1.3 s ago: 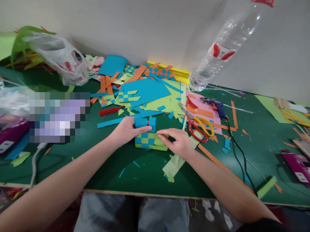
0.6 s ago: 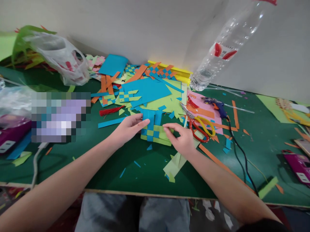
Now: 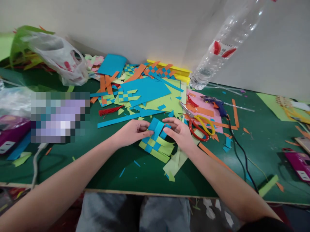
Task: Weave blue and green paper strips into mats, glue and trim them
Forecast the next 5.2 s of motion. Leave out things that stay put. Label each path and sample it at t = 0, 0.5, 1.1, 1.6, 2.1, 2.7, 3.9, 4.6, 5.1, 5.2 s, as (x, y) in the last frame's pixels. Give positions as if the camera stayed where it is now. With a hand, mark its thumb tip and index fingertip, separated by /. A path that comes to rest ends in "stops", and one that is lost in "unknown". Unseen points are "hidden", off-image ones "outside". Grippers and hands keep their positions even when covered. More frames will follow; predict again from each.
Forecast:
blue and green woven paper mat: (156, 140) (156, 141) (157, 141) (156, 134) (154, 129) (150, 131) (146, 126) (147, 128) (151, 131) (152, 130)
left hand: (155, 134)/(153, 135) (155, 134)/(152, 133) (155, 135)/(149, 135) (152, 129)/(142, 132) (150, 124)/(147, 125) (153, 128)/(143, 130) (147, 120)/(142, 120) (146, 123)/(143, 121) (153, 130)/(152, 125) (154, 130)/(151, 127)
right hand: (162, 129)/(162, 122) (160, 131)/(163, 133) (161, 129)/(165, 133) (164, 125)/(162, 123) (163, 126)/(163, 126) (162, 129)/(160, 127) (158, 135)/(158, 131) (161, 133)/(160, 135) (159, 135)/(156, 136) (160, 134)/(157, 134)

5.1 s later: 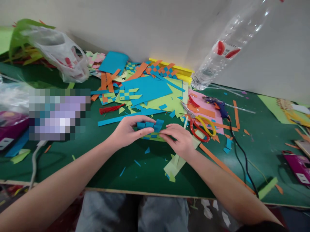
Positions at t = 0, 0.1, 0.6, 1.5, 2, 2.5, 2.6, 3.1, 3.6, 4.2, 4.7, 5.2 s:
blue and green woven paper mat: (152, 131) (154, 129) (154, 139) (158, 136) (159, 135) (159, 143) (159, 143) (160, 143) (159, 147) (156, 146) (156, 144) (156, 142)
left hand: (155, 130)/(154, 125) (155, 130)/(153, 127) (157, 140)/(155, 138) (156, 137)/(155, 133) (156, 138)/(157, 133) (158, 143)/(158, 134) (158, 139)/(158, 133) (156, 132)/(154, 138) (157, 135)/(157, 137) (156, 132)/(156, 125) (155, 131)/(153, 131) (156, 129)/(154, 127)
right hand: (161, 136)/(158, 136) (161, 134)/(159, 134) (159, 137)/(162, 137) (165, 131)/(165, 133) (164, 134)/(164, 133) (162, 134)/(165, 138) (162, 133)/(167, 138) (163, 133)/(168, 138) (161, 133)/(162, 134) (164, 129)/(167, 137) (164, 128)/(166, 134) (166, 129)/(165, 132)

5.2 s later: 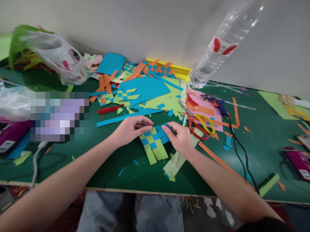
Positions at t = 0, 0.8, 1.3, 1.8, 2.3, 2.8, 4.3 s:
blue and green woven paper mat: (154, 141) (150, 139) (151, 139) (151, 136) (149, 127) (152, 126) (151, 125)
left hand: (154, 128)/(152, 126) (151, 128)/(150, 127) (152, 128)/(151, 127) (154, 133)/(152, 120) (150, 124)/(147, 116) (149, 123)/(145, 115) (151, 128)/(148, 118)
right hand: (163, 127)/(163, 131) (158, 131)/(163, 137) (159, 130)/(164, 137) (158, 132)/(162, 132) (160, 129)/(162, 127) (162, 126)/(161, 126) (159, 131)/(159, 133)

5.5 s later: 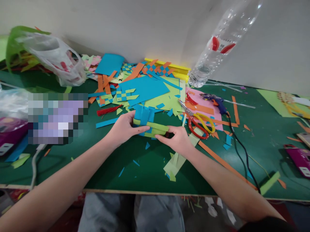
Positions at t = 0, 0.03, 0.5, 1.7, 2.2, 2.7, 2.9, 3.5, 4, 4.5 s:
blue and green woven paper mat: (148, 124) (148, 124) (148, 121) (146, 123) (146, 124) (148, 129) (147, 130) (145, 127) (145, 128) (152, 132)
left hand: (150, 128)/(147, 119) (150, 128)/(147, 118) (152, 135)/(152, 127) (152, 129)/(148, 128) (152, 128)/(147, 130) (152, 129)/(149, 128) (151, 127)/(149, 127) (148, 122)/(145, 124) (148, 125)/(145, 127) (152, 147)/(155, 141)
right hand: (156, 136)/(157, 135) (157, 136)/(157, 135) (159, 133)/(159, 133) (161, 129)/(161, 131) (161, 131)/(161, 128) (160, 132)/(159, 132) (160, 133)/(159, 133) (160, 132)/(160, 134) (157, 136)/(156, 134) (172, 122)/(162, 119)

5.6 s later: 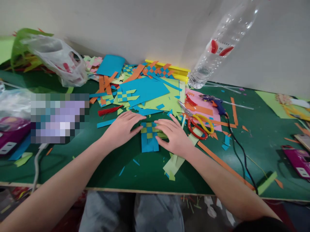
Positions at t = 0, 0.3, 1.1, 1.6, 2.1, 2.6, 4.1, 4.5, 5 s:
left hand: (142, 126)/(145, 119) (139, 127)/(145, 122) (138, 126)/(144, 126) (144, 139)/(148, 125) (144, 139)/(147, 126) (143, 135)/(148, 126) (145, 134)/(151, 130) stops
right hand: (158, 137)/(153, 130) (153, 141)/(150, 133) (151, 142)/(148, 130) (150, 139)/(148, 135) (149, 137)/(148, 134) (156, 137)/(153, 135) (150, 152)/(146, 143) (146, 151)/(146, 145) (149, 144)/(148, 146)

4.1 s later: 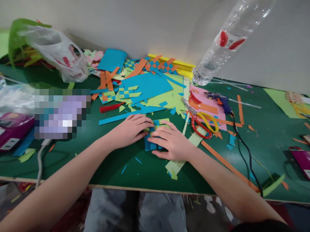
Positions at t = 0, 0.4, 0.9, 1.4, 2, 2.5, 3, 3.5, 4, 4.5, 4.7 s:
blue and green woven paper mat: (154, 133) (154, 133) (154, 134) (154, 133) (154, 133) (154, 133) (154, 133) (154, 133) (155, 134) (157, 134) (161, 130)
left hand: (147, 132)/(153, 128) (148, 132)/(153, 128) (148, 133)/(153, 128) (148, 133)/(153, 128) (147, 131)/(153, 128) (142, 126)/(151, 128) (146, 129)/(152, 128) (144, 124)/(151, 120) (142, 123)/(147, 120) (145, 123)/(148, 126) (146, 123)/(147, 123)
right hand: (153, 151)/(149, 141) (149, 150)/(148, 144) (151, 142)/(150, 145) (152, 140)/(151, 141) (150, 151)/(149, 148) (152, 147)/(148, 146) (151, 150)/(147, 147) (162, 133)/(159, 132) (161, 135)/(160, 136) (167, 130)/(163, 131) (175, 124)/(166, 120)

